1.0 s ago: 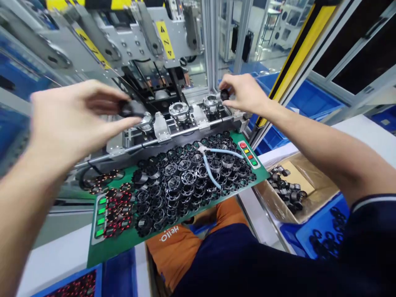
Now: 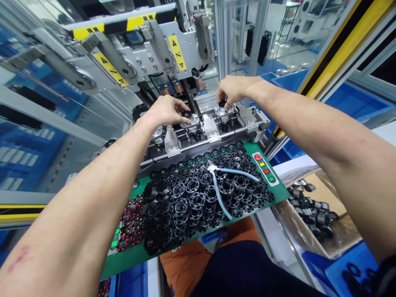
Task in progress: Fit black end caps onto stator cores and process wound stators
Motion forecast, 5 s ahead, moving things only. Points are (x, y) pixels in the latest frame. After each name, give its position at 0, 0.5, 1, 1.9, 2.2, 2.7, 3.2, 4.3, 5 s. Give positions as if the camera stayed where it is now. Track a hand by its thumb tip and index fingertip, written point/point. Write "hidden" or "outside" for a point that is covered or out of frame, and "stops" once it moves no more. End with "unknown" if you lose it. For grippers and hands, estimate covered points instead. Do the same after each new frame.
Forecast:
steel stator core with black end caps: (186, 115) (188, 119) (147, 134) (147, 134) (147, 134) (147, 134) (147, 134) hidden hidden
steel stator core with black end caps: (222, 102) (223, 113) (220, 112) (181, 127) (181, 127) (181, 127) (181, 127) hidden hidden
red-wire wound stator: hidden hidden hidden hidden hidden (132, 231) outside (216, 278) (213, 269)
left hand: (191, 123)/(188, 112) (189, 125)/(189, 112) (150, 126)/(138, 106) (154, 141)/(154, 125) (60, 184)/(57, 167) (144, 237)/(141, 235) (112, 292)/(79, 291) outside/(199, 296) (206, 269)/(208, 274)
right hand: (222, 110)/(219, 102) (225, 123)/(216, 107) (227, 118)/(217, 109) (187, 131)/(184, 118) (215, 114)/(213, 102) (278, 167)/(282, 166) (277, 177)/(279, 169) (216, 286)/(214, 258) (214, 281)/(213, 248)

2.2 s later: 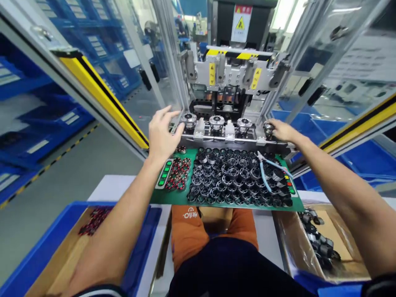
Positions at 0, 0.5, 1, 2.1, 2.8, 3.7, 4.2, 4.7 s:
red-wire wound stator: hidden (178, 180) (171, 197) (234, 235) (232, 229) (227, 237) (225, 241) (223, 234)
left hand: (182, 126)/(180, 117) (184, 188)/(183, 186) (181, 200)/(166, 188) (223, 250)/(220, 241) (225, 229)/(225, 233) (229, 255)/(220, 224) (228, 244)/(227, 234) (231, 237)/(226, 228)
right hand: (267, 126)/(267, 118) (300, 182)/(302, 184) (297, 190)/(300, 185) (235, 239)/(235, 222) (233, 235)/(234, 217) (227, 243)/(227, 220) (236, 227)/(238, 228) (228, 240)/(230, 238)

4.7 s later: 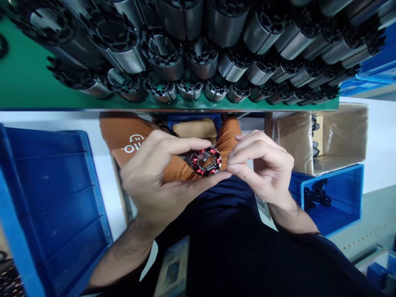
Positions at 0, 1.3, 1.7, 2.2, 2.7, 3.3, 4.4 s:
red-wire wound stator: (206, 161) (222, 168) (222, 177) (220, 175) (229, 180) (225, 178) (219, 180)
left hand: (227, 163)/(212, 147) (227, 173)/(208, 152) (231, 190)/(233, 173) (220, 181)/(230, 168) (227, 180)/(238, 173) (224, 181)/(234, 172) (216, 181)/(221, 173)
right hand: (219, 168)/(225, 166) (230, 167)/(237, 169) (244, 190)/(241, 178) (235, 191)/(259, 188) (231, 190)/(245, 187) (229, 191)/(252, 190) (246, 192)/(259, 183)

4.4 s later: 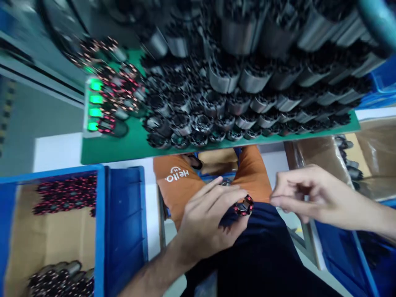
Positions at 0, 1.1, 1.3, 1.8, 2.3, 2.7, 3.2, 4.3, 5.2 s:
red-wire wound stator: (243, 205) (183, 106) stops
red-wire wound stator: (112, 126) (103, 126) (99, 124) (217, 195) (250, 180) (259, 172) (254, 182) (246, 197) (239, 191)
left hand: (241, 207)/(244, 199) (121, 130)/(104, 122) (118, 126)/(107, 125) (229, 206)/(211, 185) (214, 192)/(237, 193) (219, 175)/(222, 174) (227, 171)/(230, 173) (249, 200)/(250, 182) (265, 192)/(246, 183)
right hand: (268, 217)/(281, 209) (245, 222)/(244, 219) (238, 223)/(238, 220) (233, 211)/(226, 155) (241, 191)/(240, 165) (248, 194)/(259, 157) (248, 197)/(253, 158) (247, 193)/(252, 190) (254, 196)/(251, 172)

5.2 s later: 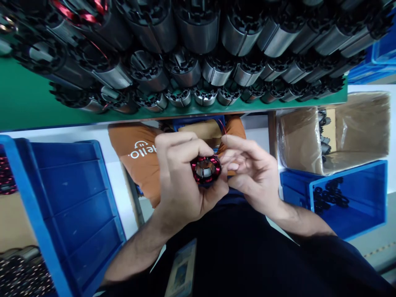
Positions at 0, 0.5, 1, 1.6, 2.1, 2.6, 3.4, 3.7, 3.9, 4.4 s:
red-wire wound stator: (206, 169) (202, 166) (225, 172) (219, 182) (216, 180) (215, 177) (213, 179) (115, 146) hidden outside
left hand: (236, 171)/(214, 159) (221, 170)/(221, 161) (215, 176)/(217, 161) (226, 188)/(228, 182) (225, 184)/(227, 173) (221, 182)/(224, 169) (219, 187)/(225, 186) (133, 151)/(110, 151) unknown
right hand: (221, 176)/(223, 147) (213, 175)/(220, 169) (234, 179)/(241, 181) (245, 194)/(239, 191) (243, 208)/(255, 181) (237, 194)/(261, 186) (230, 209)/(249, 195) (250, 179)/(252, 171) (231, 194)/(236, 186) (236, 192)/(237, 190)

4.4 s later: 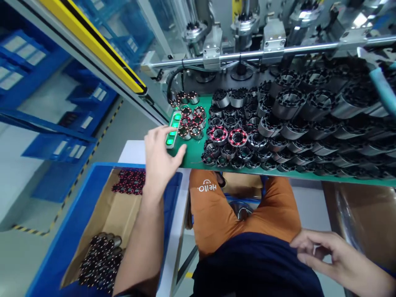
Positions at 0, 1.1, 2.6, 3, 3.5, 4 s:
copper-wire wound stator: hidden (272, 216) (270, 219) (269, 225) (260, 212) (263, 219)
left hand: (186, 145)/(179, 130) (249, 216)/(260, 221) (272, 249)/(259, 202) (272, 225)/(275, 210) (273, 222)/(266, 200) (271, 218)/(269, 208)
right hand: (290, 254)/(290, 254) (268, 222)/(262, 202) (271, 234)/(266, 195) (273, 219)/(278, 220) (274, 223)/(276, 218) (265, 218)/(267, 212)

